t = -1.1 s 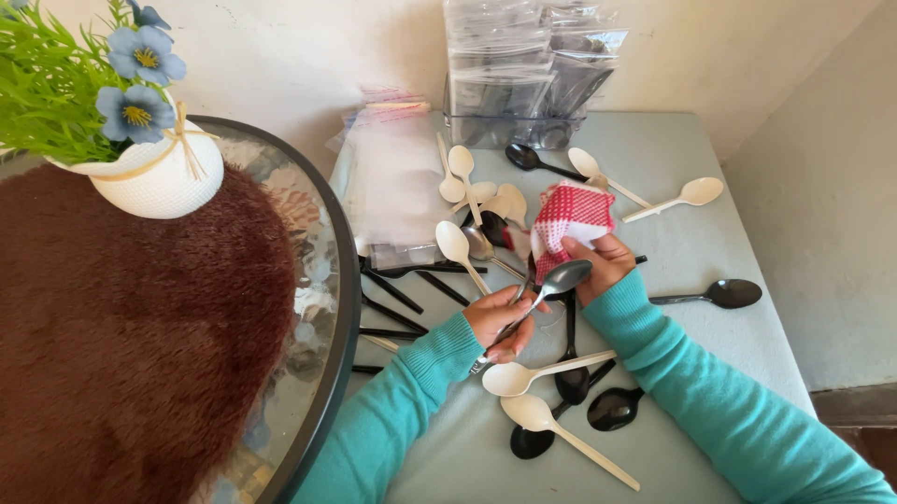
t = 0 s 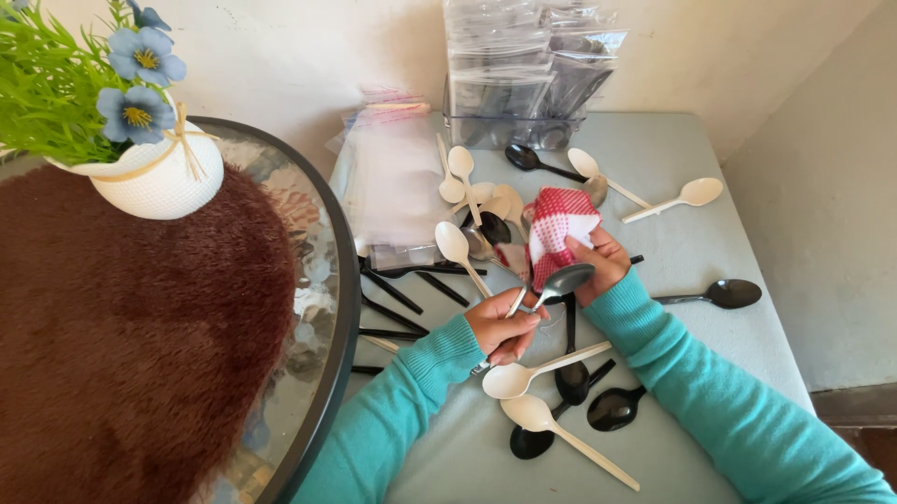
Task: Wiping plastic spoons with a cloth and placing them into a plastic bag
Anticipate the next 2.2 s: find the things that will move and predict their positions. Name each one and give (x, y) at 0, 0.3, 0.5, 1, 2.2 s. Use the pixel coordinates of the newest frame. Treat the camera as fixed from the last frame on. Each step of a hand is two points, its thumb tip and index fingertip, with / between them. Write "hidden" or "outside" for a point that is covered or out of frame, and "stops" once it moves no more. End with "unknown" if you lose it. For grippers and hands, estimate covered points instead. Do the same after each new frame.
red and white checkered cloth: (561, 228) (547, 237) (557, 232) (544, 233) (578, 216)
right hand: (561, 239)/(565, 224) (550, 258)/(563, 244) (561, 244)/(565, 231) (544, 264)/(553, 236) (580, 232)/(579, 204)

